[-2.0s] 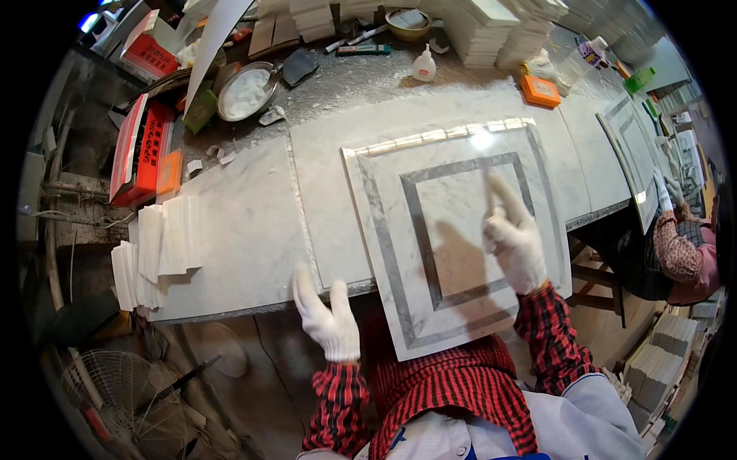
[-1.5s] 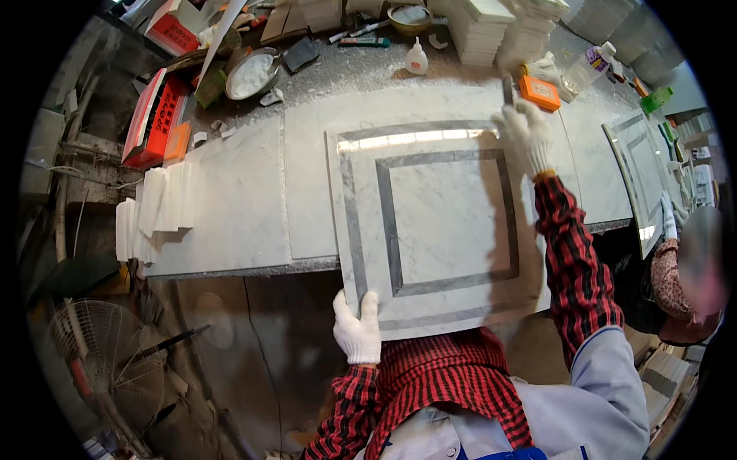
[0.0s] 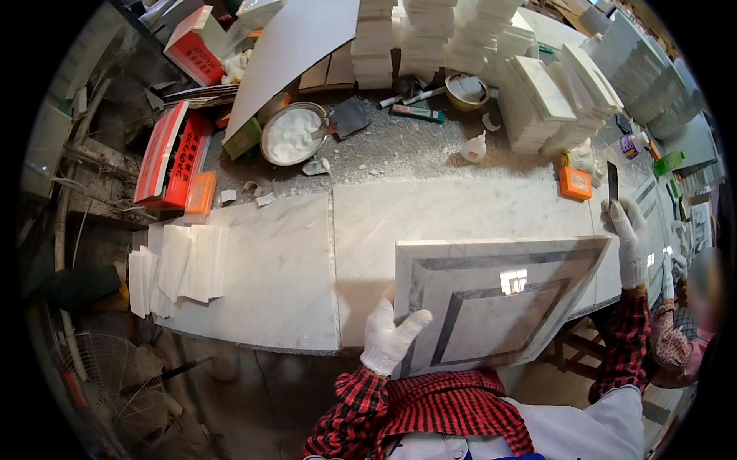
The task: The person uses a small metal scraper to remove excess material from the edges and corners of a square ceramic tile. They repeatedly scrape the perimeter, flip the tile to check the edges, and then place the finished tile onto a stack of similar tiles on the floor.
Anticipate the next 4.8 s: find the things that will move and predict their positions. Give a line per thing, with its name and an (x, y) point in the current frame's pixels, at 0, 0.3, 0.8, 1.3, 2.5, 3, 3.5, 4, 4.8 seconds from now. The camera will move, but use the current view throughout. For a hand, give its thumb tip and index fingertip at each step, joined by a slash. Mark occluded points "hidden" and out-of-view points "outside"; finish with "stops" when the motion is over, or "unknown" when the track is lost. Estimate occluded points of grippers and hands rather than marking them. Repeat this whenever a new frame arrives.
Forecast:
square marble tile with gray inlaid borders: (495, 308) (489, 308) (485, 311) (479, 306) (479, 312) (481, 311) (487, 310) (494, 309) (494, 311)
small metal scraper blade: (613, 184) (475, 236) (429, 238) (469, 235) (403, 241) (408, 247) (420, 251) (390, 220) (377, 199)
left hand: (426, 310)/(409, 284) (424, 310)/(420, 295) (428, 318)/(425, 313) (430, 320)/(427, 315) (432, 325)/(426, 316) (432, 326)/(426, 316) (434, 324)/(428, 316) (420, 317)/(417, 302) (420, 317)/(416, 305)
right hand: (615, 205)/(607, 206) (510, 245)/(493, 233) (451, 246)/(440, 244) (490, 239)/(480, 240) (436, 250)/(417, 247) (443, 254)/(426, 252) (453, 253)/(432, 245) (415, 219)/(396, 217) (398, 198)/(395, 218)

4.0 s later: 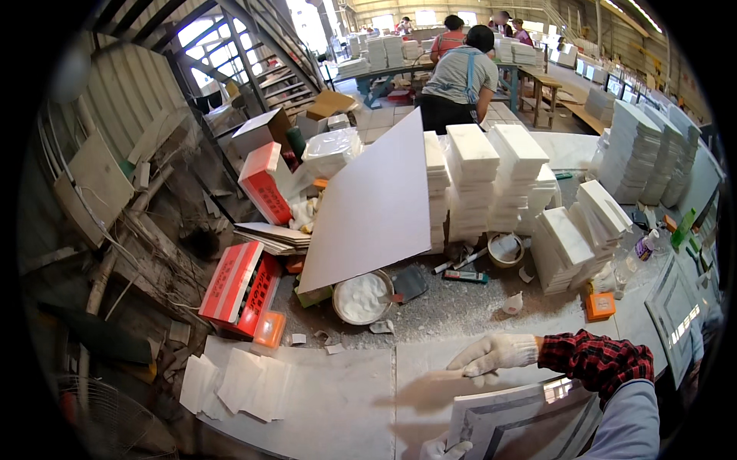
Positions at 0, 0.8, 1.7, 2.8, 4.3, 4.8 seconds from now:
square marble tile with gray inlaid borders: (530, 430) (526, 434) (523, 433) (528, 431) (512, 440) (480, 447)
small metal scraper blade: (447, 374) (438, 359) (444, 402) (480, 406) hidden hidden
left hand: (465, 444)/(463, 432) (466, 444)/(462, 435) (468, 449)/(463, 436) (472, 445)/(466, 432) outside (355, 455)/(337, 436)
right hand: (467, 372)/(451, 371) (455, 359)/(451, 372) (446, 389)/(471, 394) (475, 395)/(490, 394) (562, 398)/(555, 382) (569, 410)/(553, 399)

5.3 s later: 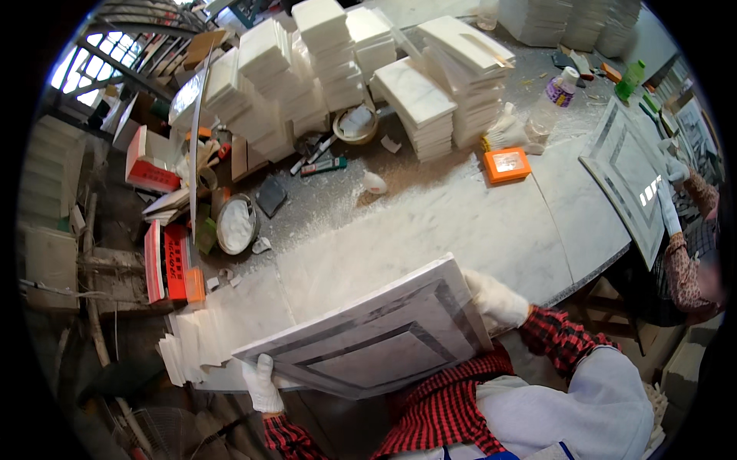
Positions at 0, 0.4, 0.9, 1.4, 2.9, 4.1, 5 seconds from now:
small metal scraper blade: hidden (462, 224) (423, 285) (439, 279) (413, 283) (449, 266) (480, 254)
left hand: (266, 356)/(252, 339) (240, 355)/(223, 354) (318, 310)/(327, 315) (319, 315)/(326, 325) (315, 310)/(322, 314) (322, 318)/(328, 327) (324, 316)/(328, 326)
right hand: (456, 301)/(443, 288) (466, 217)/(473, 227) (417, 267)/(442, 261) (441, 258)/(463, 254) (410, 263)/(438, 256) (442, 250)/(462, 245) (474, 239)/(490, 227)

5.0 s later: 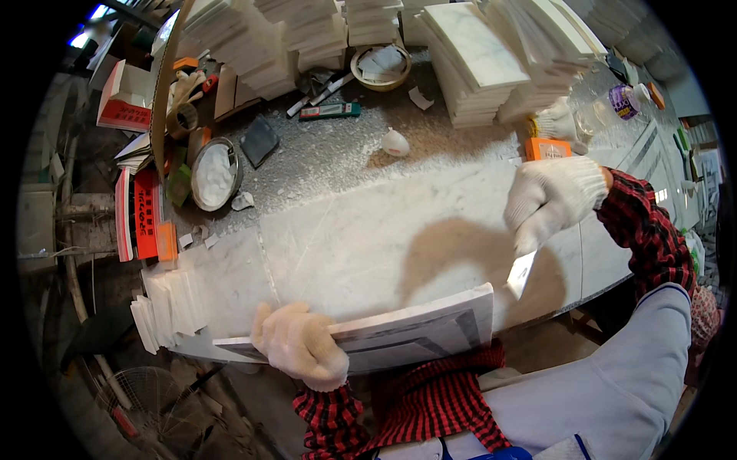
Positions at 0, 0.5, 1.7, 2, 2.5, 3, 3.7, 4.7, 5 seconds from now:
square marble tile with gray inlaid borders: (380, 342) (379, 341) (374, 337) (376, 335) (363, 328) (365, 329) (368, 320) (363, 305) (370, 311)
small metal scraper blade: (521, 274) (465, 298) (442, 286) (503, 194) (473, 287) (467, 259) (510, 242) (486, 231) (470, 206)
left hand: (317, 321)/(321, 327) (318, 322)/(323, 324) (302, 310)/(312, 315) (302, 309)/(306, 304) (294, 301)/(296, 300) (297, 299)/(299, 298) (302, 280)/(301, 286) (324, 260)/(316, 260) (324, 251)/(318, 252)
right hand: (520, 257)/(536, 241) (469, 276)/(490, 261) (451, 267)/(474, 262) (518, 185)/(523, 213) (498, 309)/(466, 284) (493, 293)/(458, 262) (502, 267)/(489, 257) (475, 248)/(483, 229) (440, 242)/(470, 194)

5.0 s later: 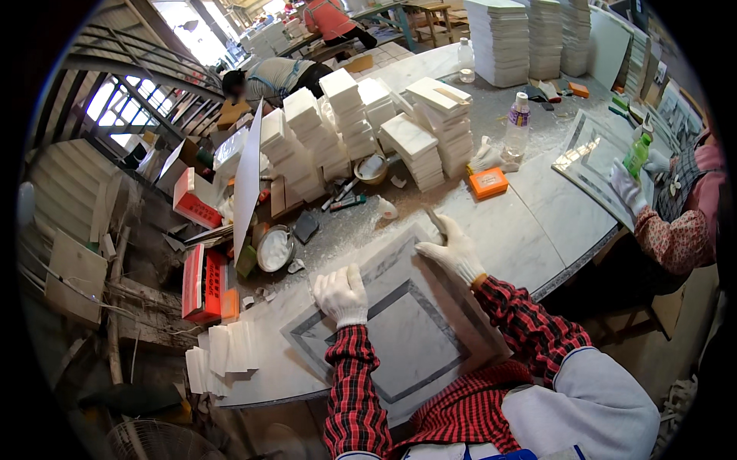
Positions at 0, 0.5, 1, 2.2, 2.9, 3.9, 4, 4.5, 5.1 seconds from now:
square marble tile with gray inlaid borders: (397, 333) (394, 321) (393, 331) (400, 306) (401, 280) (401, 280) (401, 280) (380, 313) (382, 349)
small metal scraper blade: (435, 222) (433, 208) hidden hidden hidden hidden hidden (477, 346) (503, 271)
left hand: (353, 266)/(350, 273) (368, 275)/(351, 262) (371, 365)/(341, 357) (384, 378)/(357, 369) (490, 302)/(467, 287) (494, 282)/(478, 273) (493, 283)/(477, 275) (445, 341)/(454, 328) (428, 419)/(429, 413)
right hand: (422, 245)/(437, 219) (430, 219)/(435, 212) (472, 292)/(470, 281) (453, 297)/(449, 289) (492, 340)/(482, 332) (465, 371)/(460, 368) (463, 370)/(461, 368) (488, 353)/(485, 359) (510, 279)/(505, 292)

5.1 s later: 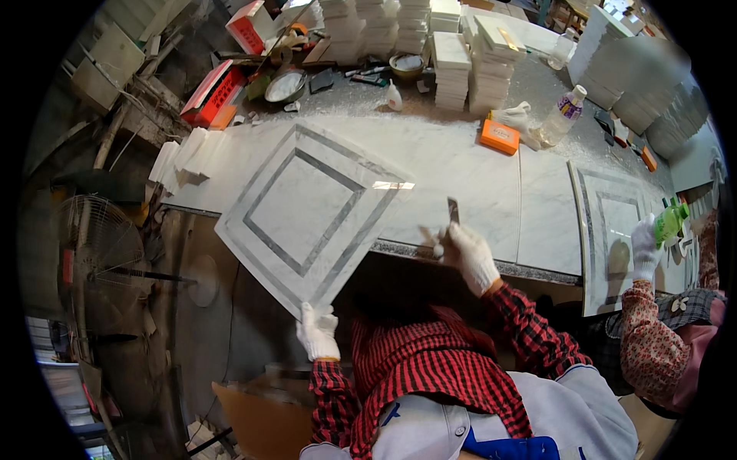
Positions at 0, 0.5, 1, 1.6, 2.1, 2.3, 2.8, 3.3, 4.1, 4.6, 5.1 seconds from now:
square marble tile with gray inlaid borders: (309, 213) (300, 211) (296, 206) (267, 191) (285, 198) (291, 201) (297, 201) stops
small metal scraper blade: (454, 213) (423, 174) (402, 183) (302, 201) (307, 116) (294, 101) (291, 92) (292, 93) (412, 214) (394, 216) (398, 219)
left hand: (303, 305)/(311, 303) (265, 300)/(268, 297) (257, 288)/(263, 285) (290, 186)/(299, 187) (286, 175)/(277, 154) (295, 160)/(287, 146) (290, 155)/(283, 143) (292, 155)/(285, 145) (317, 160)/(306, 146) (322, 168)/(312, 155) (322, 169)/(312, 155)
right hand: (454, 225)/(443, 234) (426, 186)/(416, 195) (404, 194)/(400, 205) (305, 207)/(313, 209) (312, 121)/(317, 126) (296, 101)/(304, 103) (297, 87)/(300, 87) (300, 90)/(301, 89) (432, 218)/(428, 216) (422, 228)/(410, 217) (420, 230)/(411, 218)

